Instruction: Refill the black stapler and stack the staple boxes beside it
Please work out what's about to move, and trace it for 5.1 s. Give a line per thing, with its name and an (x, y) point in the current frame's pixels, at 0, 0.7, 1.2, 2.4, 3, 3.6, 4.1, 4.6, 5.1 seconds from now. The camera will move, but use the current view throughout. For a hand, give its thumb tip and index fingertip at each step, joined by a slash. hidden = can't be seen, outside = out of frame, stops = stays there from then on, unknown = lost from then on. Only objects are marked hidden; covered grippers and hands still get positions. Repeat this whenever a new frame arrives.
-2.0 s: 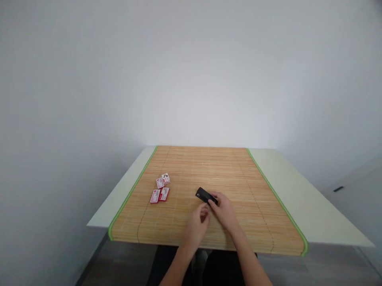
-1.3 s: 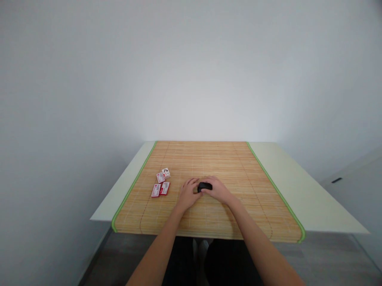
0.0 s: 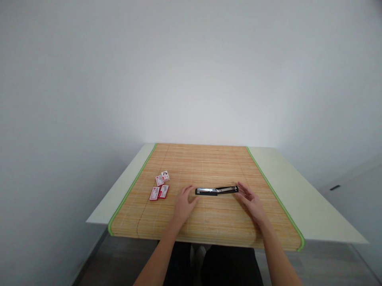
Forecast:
red and white staple box: (164, 191) (178, 200) (207, 207) (213, 208) (213, 208) (213, 208) (208, 207) (204, 208) (213, 208)
silver strip of staples: hidden hidden hidden hidden hidden hidden hidden (204, 207) (213, 205)
left hand: (196, 197)/(195, 187) (177, 204)/(179, 196) (203, 214)/(203, 203) (198, 214)/(198, 205) (200, 214)/(199, 205) stops
right hand: (240, 194)/(239, 183) (248, 199)/(251, 190) (219, 214)/(217, 211) (222, 214)/(222, 205) (222, 214)/(221, 205) (219, 212)/(217, 206) (209, 208)/(205, 207) (205, 210)/(204, 209) (213, 202)/(215, 206)

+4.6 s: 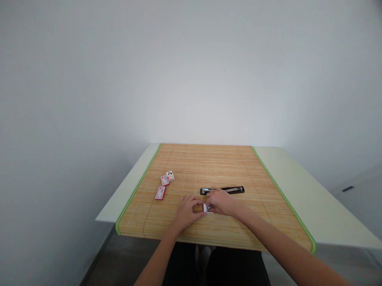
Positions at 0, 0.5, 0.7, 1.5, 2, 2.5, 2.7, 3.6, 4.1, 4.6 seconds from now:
black stapler: (222, 190) (222, 190) (222, 190) (222, 190) (212, 192) (212, 192) (212, 193) (211, 192) (210, 192) (220, 192)
red and white staple box: (209, 208) (219, 208) stops
silver strip of staples: (209, 207) (218, 205) (220, 206) (220, 205) (209, 190) (208, 190) (208, 190) (208, 190) (206, 190) hidden
left hand: (206, 214)/(205, 205) (207, 214)/(205, 205) (207, 214)/(205, 205) (207, 214)/(205, 205) (204, 196)/(203, 187) stops
right hand: (211, 211)/(209, 210) (218, 203)/(220, 207) (220, 203)/(219, 207) (222, 206)/(225, 208) (214, 191)/(214, 190) (211, 191)/(212, 190) (211, 191)/(212, 189) (210, 192)/(211, 191) (211, 194)/(211, 194) (242, 194)/(238, 183)

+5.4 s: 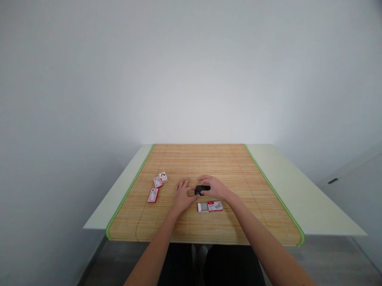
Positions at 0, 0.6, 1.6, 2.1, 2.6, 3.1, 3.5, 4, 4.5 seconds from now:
black stapler: (204, 190) (207, 190) (206, 191) (206, 190) (216, 202) stops
red and white staple box: (214, 207) (214, 207) (207, 208) (205, 209) (202, 209) (202, 207) (197, 208) (205, 213) (202, 205)
left hand: (199, 196)/(197, 189) (199, 196)/(198, 189) (200, 214)/(200, 204) (196, 212)/(199, 204) (194, 211)/(198, 203) (206, 217)/(200, 199) (202, 211)/(193, 211) (206, 226)/(204, 204) (203, 216)/(201, 198)
right hand: (202, 193)/(200, 188) (213, 195)/(211, 187) (215, 214)/(214, 205) (215, 196)/(215, 185) (216, 211)/(219, 197) unknown

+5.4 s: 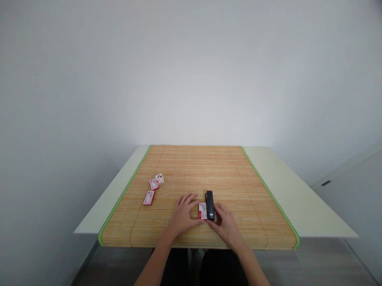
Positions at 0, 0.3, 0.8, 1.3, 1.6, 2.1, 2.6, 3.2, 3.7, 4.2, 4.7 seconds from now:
red and white staple box: (149, 198) (149, 198) (148, 197) (194, 206) (200, 209) (203, 211) (203, 210) (203, 210) (203, 210) hidden hidden
red and white staple box: (154, 184) (154, 184) (154, 184) (154, 184) (154, 184) (154, 184) (154, 184) (154, 184) (154, 186) (202, 209) (203, 209)
left hand: (204, 222)/(203, 202) (201, 222)/(197, 196) (149, 203)/(150, 188) (195, 215)/(197, 197) (202, 220)/(205, 201) (207, 222)/(206, 201) (207, 223)/(204, 199) (194, 209)/(188, 192) (158, 190)/(153, 181) (208, 221)/(206, 203) (207, 221)/(207, 203)

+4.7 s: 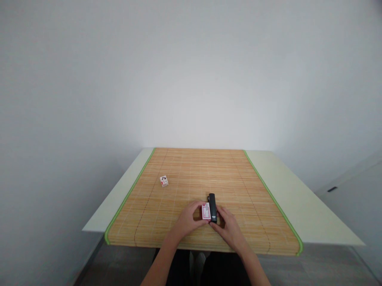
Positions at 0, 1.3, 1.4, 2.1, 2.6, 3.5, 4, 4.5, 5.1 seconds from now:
black stapler: (213, 207) (212, 208) (212, 208) (212, 208) (212, 207) (213, 208) (217, 208) (249, 205) (251, 203)
red and white staple box: (206, 211) (205, 210) (205, 210) (207, 211) (206, 210) (206, 212) (210, 212) (244, 208) (246, 206)
small white printed staple box: (164, 180) (200, 195) (202, 196) (205, 197) (205, 198) (204, 198) (209, 198) (239, 195) (241, 193)
left hand: (210, 222)/(209, 205) (198, 190)/(197, 189) (201, 191)/(200, 190) (204, 199)/(206, 196) (202, 197)/(209, 196) (200, 198)/(207, 197) (207, 198)/(212, 196) (236, 195)/(247, 195) (239, 193)/(249, 192)
right hand: (213, 223)/(213, 206) (211, 224)/(213, 208) (211, 224)/(213, 208) (209, 224)/(212, 211) (210, 224)/(212, 208) (211, 224)/(220, 202) (214, 224)/(217, 204) (250, 221)/(248, 202) (252, 218)/(250, 200)

